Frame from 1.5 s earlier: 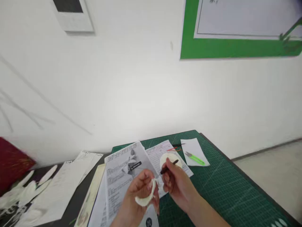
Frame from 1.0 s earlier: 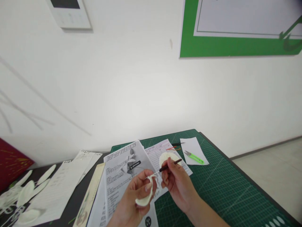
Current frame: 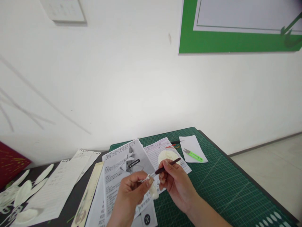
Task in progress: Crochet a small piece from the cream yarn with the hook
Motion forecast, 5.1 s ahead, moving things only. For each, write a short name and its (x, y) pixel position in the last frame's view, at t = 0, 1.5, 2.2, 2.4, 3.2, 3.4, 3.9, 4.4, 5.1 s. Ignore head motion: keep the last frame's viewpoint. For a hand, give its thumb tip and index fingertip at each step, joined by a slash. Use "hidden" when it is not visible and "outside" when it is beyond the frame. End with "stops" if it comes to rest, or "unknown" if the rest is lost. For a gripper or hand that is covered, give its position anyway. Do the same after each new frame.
dark-handled crochet hook: (164, 168) (161, 174) (162, 172) (160, 174) (168, 172) (166, 172) (164, 173) (168, 173) (165, 175)
cream crochet piece: (153, 189) (155, 185) (155, 188) (155, 187) (159, 185) (160, 186) (159, 187) (155, 179) (149, 181)
left hand: (152, 178)/(151, 184) (157, 178)/(149, 178) (155, 179)/(153, 184) (155, 180)/(149, 183) (142, 170)/(146, 178) (143, 173)/(139, 177) (139, 165)/(140, 164) (149, 170)/(150, 174) (149, 169)/(149, 167)
right hand: (164, 162)/(161, 168) (153, 178)/(154, 173) (158, 174)/(158, 173) (156, 176)/(156, 174) (157, 182)/(162, 173) (158, 181)/(161, 172) (158, 183)/(160, 174) (155, 174)/(158, 168) (148, 183)/(152, 175)

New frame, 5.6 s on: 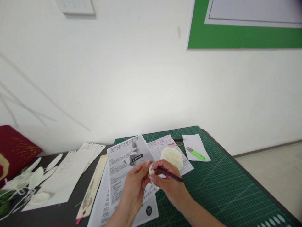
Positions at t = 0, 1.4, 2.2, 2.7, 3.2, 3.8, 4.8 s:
dark-handled crochet hook: (165, 173) (172, 173) (176, 171) (178, 168) (176, 170) (170, 171) (172, 173)
cream crochet piece: (152, 176) (157, 178) (163, 177) (162, 175) (163, 178) (163, 188) (167, 190)
left hand: (153, 164)/(153, 163) (158, 168)/(151, 164) (167, 175)/(167, 173) (168, 179)/(168, 184) (164, 176)/(162, 172) (145, 169)/(150, 163) (124, 149)/(136, 145)
right hand: (151, 177)/(153, 171) (156, 168)/(154, 165) (159, 165)/(161, 165) (161, 164)/(163, 162) (158, 167)/(160, 165) (155, 179)/(157, 174) (158, 184)/(159, 179)

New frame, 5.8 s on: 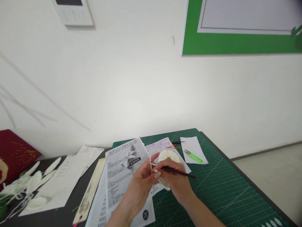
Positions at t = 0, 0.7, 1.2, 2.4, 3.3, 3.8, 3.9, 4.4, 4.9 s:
cream crochet piece: (162, 181) (153, 183) (151, 182) (153, 183) (158, 183) (156, 185) (154, 185) (154, 182) (151, 182)
left hand: (161, 171)/(158, 154) (159, 171)/(156, 157) (155, 169)/(152, 154) (158, 177)/(159, 181) (163, 171)/(163, 161) (162, 170)/(159, 155) (161, 170)/(156, 153) (158, 169)/(150, 151) (152, 170)/(145, 152)
right hand: (155, 172)/(157, 171) (163, 167)/(157, 169) (162, 165)/(165, 169) (159, 168)/(157, 164) (159, 168)/(160, 170) (160, 167)/(161, 171) (159, 167)/(161, 170) (161, 166)/(163, 163) (162, 170)/(165, 170)

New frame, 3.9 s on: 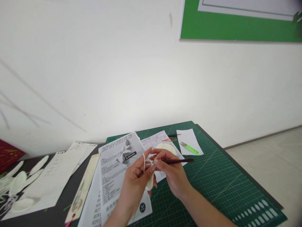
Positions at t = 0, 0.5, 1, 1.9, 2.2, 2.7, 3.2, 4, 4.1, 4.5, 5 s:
cream crochet piece: (150, 180) (150, 177) (146, 178) (149, 180) (151, 183) (155, 185) (153, 187) (155, 190) (155, 191) (155, 192) (153, 190)
left hand: (157, 164)/(151, 147) (154, 163)/(146, 145) (148, 165)/(140, 147) (149, 167)/(139, 146) (150, 170)/(140, 146) (151, 173)/(144, 150) (151, 171)/(143, 146) (152, 179)/(143, 148) (152, 179)/(144, 149) (153, 181)/(144, 149) (153, 172)/(148, 147)
right hand: (155, 161)/(157, 164) (157, 161)/(159, 157) (158, 165)/(161, 164) (164, 158)/(162, 156) (168, 156)/(167, 158) (166, 159)/(165, 160) (165, 159)/(163, 161) (169, 155)/(167, 161) (170, 155)/(169, 161) (175, 157)/(173, 162) (167, 159)/(166, 158)

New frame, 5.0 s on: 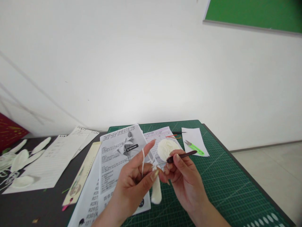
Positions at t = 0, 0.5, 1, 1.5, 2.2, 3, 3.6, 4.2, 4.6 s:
dark-handled crochet hook: (176, 158) (176, 162) (171, 164) (170, 169) (174, 167) (189, 172) (196, 181) (192, 185) (189, 186)
cream crochet piece: (156, 189) (154, 192) (154, 195) (155, 205) (157, 202) (160, 199) (160, 194) (159, 180) (159, 178)
left hand: (158, 169)/(153, 140) (156, 172)/(150, 140) (156, 174)/(151, 141) (160, 181)/(156, 143) (158, 179)/(153, 144) (158, 178)/(153, 145) (155, 178)/(156, 146) (152, 171)/(154, 141) (152, 169)/(153, 142)
right hand: (174, 156)/(173, 155) (171, 160)/(171, 161) (168, 158)/(169, 165) (169, 160)/(170, 168) (173, 157)/(175, 167) (188, 165)/(188, 176) (187, 176)/(186, 184) (174, 178)/(173, 184) (172, 177)/(170, 183)

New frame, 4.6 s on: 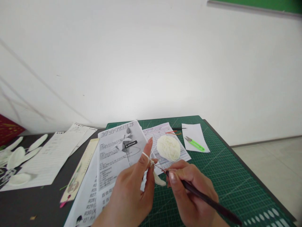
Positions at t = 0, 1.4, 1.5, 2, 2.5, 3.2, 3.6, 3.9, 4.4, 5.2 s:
dark-handled crochet hook: (189, 188) (181, 189) (185, 176) (179, 163) (179, 164) (191, 167) (176, 162) (170, 162) (171, 161) (169, 163)
cream crochet piece: (158, 178) (155, 174) (156, 178) (156, 180) (155, 177) (152, 192) (146, 195) (148, 195) (155, 191) (159, 197)
left hand: (150, 168)/(150, 141) (149, 166)/(151, 144) (149, 165)/(143, 138) (149, 164)/(135, 135) (148, 168)/(142, 139) (158, 172)/(151, 140) (157, 178)/(158, 142) (156, 175)/(153, 139) (157, 169)/(151, 139) (158, 171)/(147, 142)
right hand: (171, 178)/(169, 185) (166, 180)/(162, 184) (172, 173)/(171, 180) (173, 158)/(175, 165) (173, 157)/(175, 166) (182, 155)/(187, 174) (172, 148)/(175, 163) (168, 152)/(169, 164) (169, 152)/(168, 160) (168, 153)/(166, 160)

